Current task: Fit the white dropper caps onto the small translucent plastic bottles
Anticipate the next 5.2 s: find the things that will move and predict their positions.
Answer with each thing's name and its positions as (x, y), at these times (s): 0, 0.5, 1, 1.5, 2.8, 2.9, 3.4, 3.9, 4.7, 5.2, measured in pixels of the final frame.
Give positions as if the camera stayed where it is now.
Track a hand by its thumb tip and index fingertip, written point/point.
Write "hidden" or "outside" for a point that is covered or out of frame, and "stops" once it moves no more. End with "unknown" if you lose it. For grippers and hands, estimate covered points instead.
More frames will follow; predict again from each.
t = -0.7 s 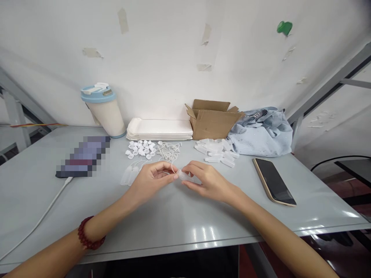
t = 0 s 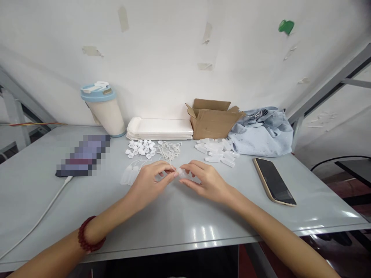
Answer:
small translucent plastic bottle: (184, 175) (182, 174) (166, 178) (157, 174) (155, 175) (155, 174) hidden hidden hidden hidden
small translucent plastic bottle: (213, 159) (213, 159) (213, 159) (213, 159) (213, 159) (213, 159) (213, 159) (210, 159) (185, 166) (187, 167)
thin white dropper cap: (175, 171) (171, 169) (167, 168) (158, 164) hidden hidden hidden hidden hidden hidden
thin white dropper cap: hidden hidden hidden hidden hidden hidden hidden (165, 153) (168, 169) (170, 171)
left hand: (176, 173)/(177, 175) (185, 188)/(181, 176) (166, 185)/(168, 174) (155, 180)/(160, 169) (154, 183)/(159, 171) (161, 181)/(161, 168) (177, 172)/(172, 165) (172, 160)/(171, 152) (170, 163)/(174, 168) (171, 165)/(174, 170)
right hand: (182, 180)/(180, 171) (179, 178)/(182, 175) (174, 194)/(172, 180) (175, 197)/(171, 182) (177, 195)/(173, 181) (181, 190)/(175, 177) (218, 159)/(211, 156) (218, 160)/(210, 162) (189, 171)/(181, 161) (188, 171)/(181, 163)

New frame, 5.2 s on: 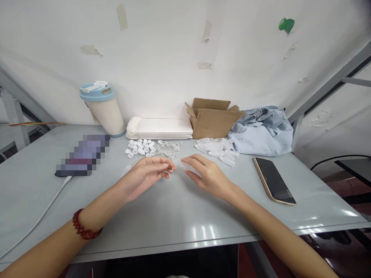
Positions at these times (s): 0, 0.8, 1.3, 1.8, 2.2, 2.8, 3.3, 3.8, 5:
small translucent plastic bottle: (187, 166) (182, 172) (180, 172) (181, 173) (180, 174) (164, 174) (161, 175) stops
thin white dropper cap: (169, 171) (175, 169) (176, 160) (181, 161) (181, 162) (165, 164) hidden hidden hidden
left hand: (170, 165)/(174, 169) (180, 173)/(178, 172) (173, 167)/(172, 159) (183, 182)/(184, 164) (182, 181)/(183, 166) (165, 182)/(168, 169) (162, 182)/(166, 171) (161, 182)/(166, 170) (162, 160)/(161, 166)
right hand: (188, 171)/(180, 163) (183, 178)/(179, 166) (181, 175)/(179, 165) (184, 170)/(178, 164) (181, 175)/(176, 166) (181, 174)/(176, 168) (181, 175)/(177, 168) (181, 175)/(177, 168) (200, 158)/(195, 153)

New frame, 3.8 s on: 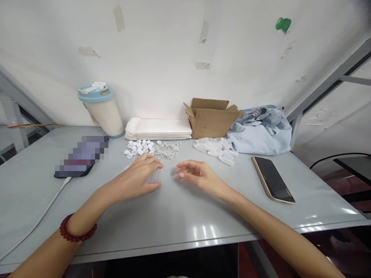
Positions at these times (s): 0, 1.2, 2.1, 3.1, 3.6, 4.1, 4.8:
small translucent plastic bottle: hidden (198, 148) (198, 155) (182, 165) (183, 165) (184, 161) (180, 165)
thin white dropper cap: hidden hidden (158, 145) (176, 160) (179, 159) (180, 152) (175, 160)
left hand: (160, 182)/(165, 170) (161, 161)/(160, 166) (147, 144)/(162, 146) (175, 181)/(181, 168) (174, 184)/(181, 171) (176, 186)/(185, 174) (171, 173)/(176, 178)
right hand: (180, 175)/(176, 168) (199, 158)/(195, 152) (196, 155)/(192, 157) (184, 171)/(178, 157) (183, 170)/(179, 160) (184, 166)/(182, 158) (180, 172)/(180, 164)

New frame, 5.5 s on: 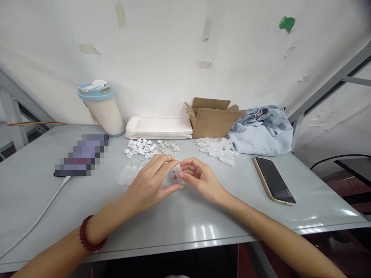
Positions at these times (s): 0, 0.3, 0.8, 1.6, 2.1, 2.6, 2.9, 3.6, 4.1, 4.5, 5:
small translucent plastic bottle: (179, 174) (180, 175) (181, 176) (171, 177) (167, 176) stops
thin white dropper cap: (177, 164) (178, 161) (182, 164) (172, 167) (168, 165) stops
left hand: (180, 182)/(179, 166) (177, 180)/(183, 167) (181, 184)/(184, 167) (173, 184)/(175, 173) (167, 181)/(172, 171) (151, 159)/(158, 157) (155, 167)/(167, 169) (149, 160)/(159, 157) (156, 159)/(159, 153) (150, 155)/(153, 137) (160, 156)/(157, 136)
right hand: (179, 174)/(180, 167) (181, 170)/(177, 166) (177, 177)/(183, 168) (175, 187)/(171, 176) (173, 192)/(167, 180) (177, 183)/(172, 174) (183, 170)/(179, 164) (208, 154)/(200, 147) (213, 154)/(206, 151) (211, 155)/(206, 153) (209, 154)/(203, 149)

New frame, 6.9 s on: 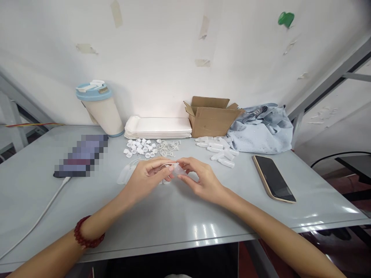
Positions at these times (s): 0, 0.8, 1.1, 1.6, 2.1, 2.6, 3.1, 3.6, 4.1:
small translucent plastic bottle: (178, 170) (176, 175) (179, 168) (178, 174) (174, 176) stops
thin white dropper cap: (168, 166) (163, 169) (174, 166) (177, 163) (175, 164) stops
left hand: (174, 167)/(179, 166) (177, 170)/(171, 178) (177, 171)/(174, 168) (179, 179)/(181, 166) (173, 180)/(179, 167) (172, 180)/(178, 169) (173, 178)/(178, 166) (162, 163)/(166, 156) (157, 156)/(161, 143)
right hand: (180, 176)/(175, 164) (177, 182)/(174, 170) (178, 173)/(176, 166) (178, 169)/(174, 168) (178, 175)/(176, 172) (177, 179)/(174, 171) (178, 178)/(174, 171) (219, 156)/(209, 152) (224, 157)/(214, 158)

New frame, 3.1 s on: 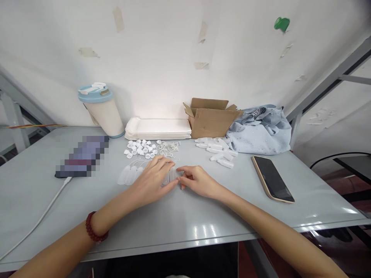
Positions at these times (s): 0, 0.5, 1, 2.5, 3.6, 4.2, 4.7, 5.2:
small translucent plastic bottle: hidden (212, 156) (212, 156) (183, 163) (186, 163) (180, 171) (180, 172) (180, 176)
thin white dropper cap: hidden hidden hidden (176, 150) (182, 148) (178, 159) (181, 160) (181, 164)
left hand: (173, 178)/(177, 166) (162, 163)/(166, 157) (157, 156)/(161, 144) (171, 174)/(180, 152) (175, 182)/(188, 163) (178, 179)/(184, 161) (179, 180)/(185, 164) (181, 183)/(184, 169)
right hand: (178, 178)/(174, 171) (219, 156)/(208, 153) (223, 158)/(213, 159) (184, 168)/(181, 158) (186, 160)/(184, 155) (182, 167)/(177, 163) (179, 171)/(174, 166) (179, 174)/(177, 175)

